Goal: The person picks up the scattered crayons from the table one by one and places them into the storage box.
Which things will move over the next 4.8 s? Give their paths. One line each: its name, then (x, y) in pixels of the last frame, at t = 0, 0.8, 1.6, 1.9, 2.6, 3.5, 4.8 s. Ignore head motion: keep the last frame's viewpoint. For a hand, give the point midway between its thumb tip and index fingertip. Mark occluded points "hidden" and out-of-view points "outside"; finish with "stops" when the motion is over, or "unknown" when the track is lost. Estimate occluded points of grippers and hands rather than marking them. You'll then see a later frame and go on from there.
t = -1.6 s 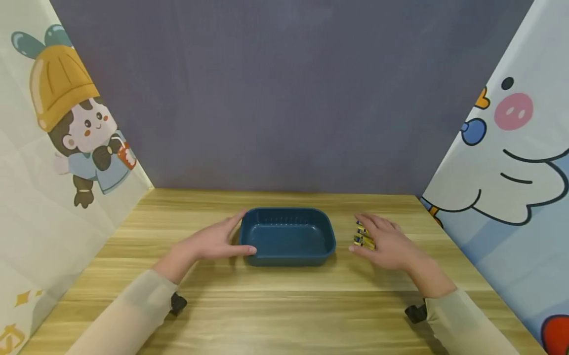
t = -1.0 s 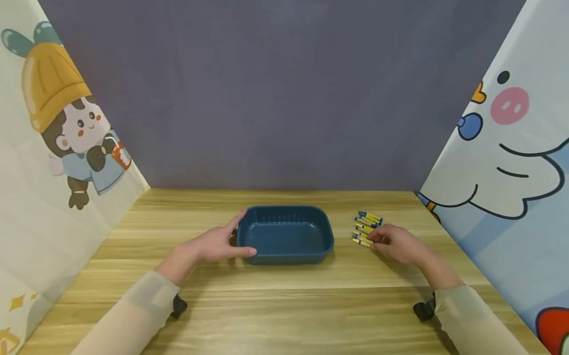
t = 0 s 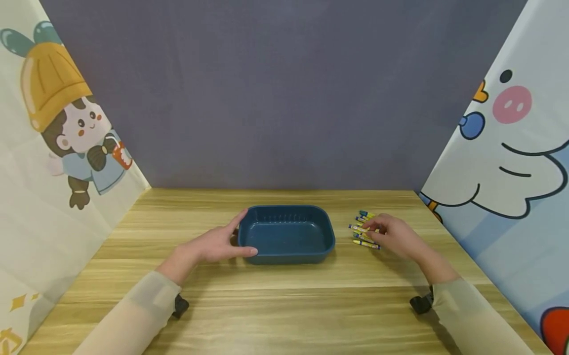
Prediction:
yellow-wrapped crayon: (360, 229) (300, 214) (262, 219) (264, 228) stops
right hand: (369, 233) (307, 217) (267, 221) (268, 229) (271, 229) (268, 228) (373, 248)

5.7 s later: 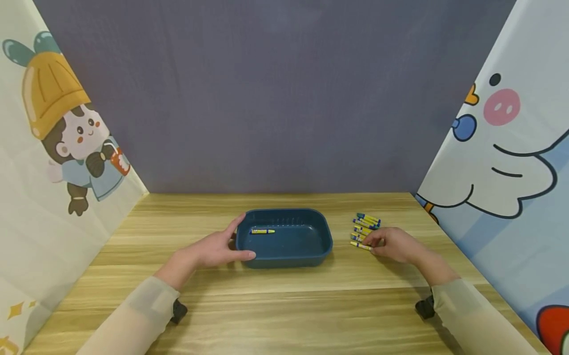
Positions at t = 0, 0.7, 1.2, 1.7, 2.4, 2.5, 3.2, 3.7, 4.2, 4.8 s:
yellow-wrapped crayon: (363, 246) (325, 215) (276, 222) (259, 232) stops
right hand: (370, 251) (333, 219) (283, 223) (264, 232) (264, 236) (264, 234) (326, 217) (366, 242) (370, 248) (361, 235)

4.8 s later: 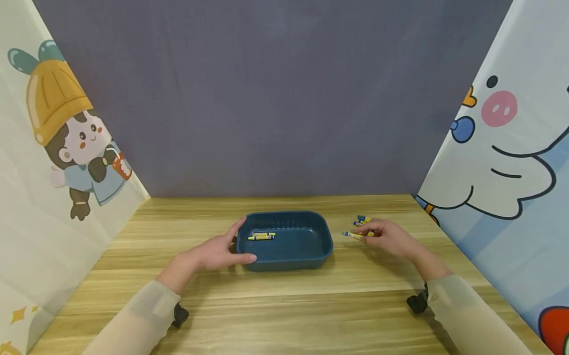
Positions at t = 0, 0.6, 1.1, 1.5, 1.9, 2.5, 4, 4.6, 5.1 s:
yellow-wrapped crayon: (355, 236) (304, 228) (264, 235) (259, 237) (260, 242) stops
yellow-wrapped crayon: (367, 239) (367, 239) (367, 239) (367, 239) (367, 239) (367, 239) (368, 243) (360, 234) (323, 223)
right hand: (362, 237) (310, 229) (267, 236) (262, 240) (264, 243) (263, 239) (377, 249) (368, 236) (333, 226)

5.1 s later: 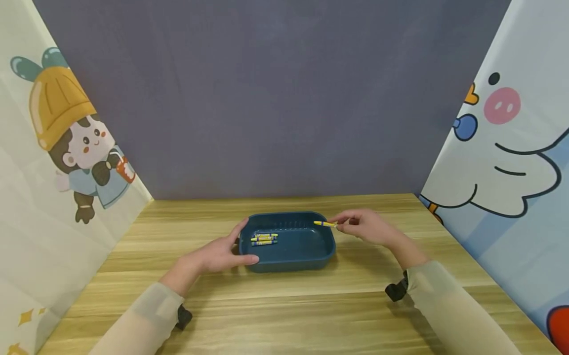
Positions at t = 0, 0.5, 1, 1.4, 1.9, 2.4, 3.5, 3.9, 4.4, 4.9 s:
yellow-wrapped crayon: (325, 224) (283, 229) (261, 232) (263, 243) stops
green crayon in yellow wrapper: (371, 236) (371, 236) (371, 236) (371, 236) (371, 236) (371, 236) (370, 236) (370, 236) (369, 240) (353, 229)
right hand: (335, 226) (291, 229) (269, 232) (270, 242) (271, 245) (270, 235) (375, 236) (378, 240) (376, 245) (360, 231)

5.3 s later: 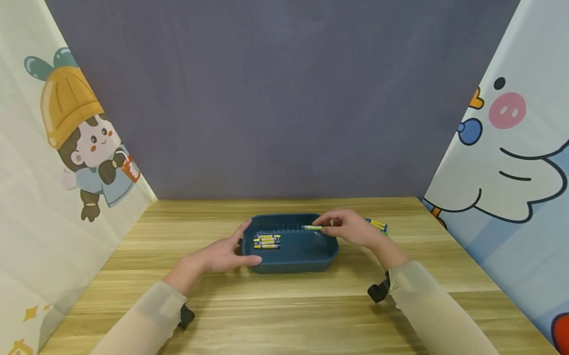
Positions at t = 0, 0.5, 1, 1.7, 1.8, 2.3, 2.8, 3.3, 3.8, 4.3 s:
green crayon in yellow wrapper: (314, 228) (269, 237) (267, 248) stops
yellow-wrapped crayon: (373, 234) (373, 234) (373, 234) (373, 234) (373, 234) (373, 234) (372, 234) (373, 234) (358, 226) (311, 223)
right hand: (320, 229) (272, 238) (270, 250) (271, 251) (270, 249) (306, 225) (372, 234) (381, 239) (365, 229) (320, 226)

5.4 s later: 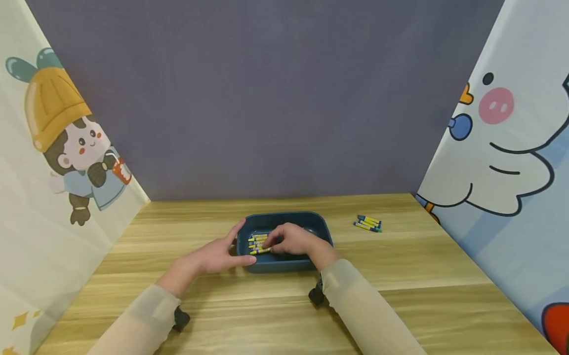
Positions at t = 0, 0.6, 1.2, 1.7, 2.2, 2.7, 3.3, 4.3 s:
blue crayon in yellow wrapper: (367, 227) (367, 227) (367, 227) (366, 227) (364, 226) (364, 230) (364, 230) (283, 227)
right hand: (268, 251) (269, 253) (280, 228) (351, 218) (369, 229) (369, 233) (369, 233) (288, 228)

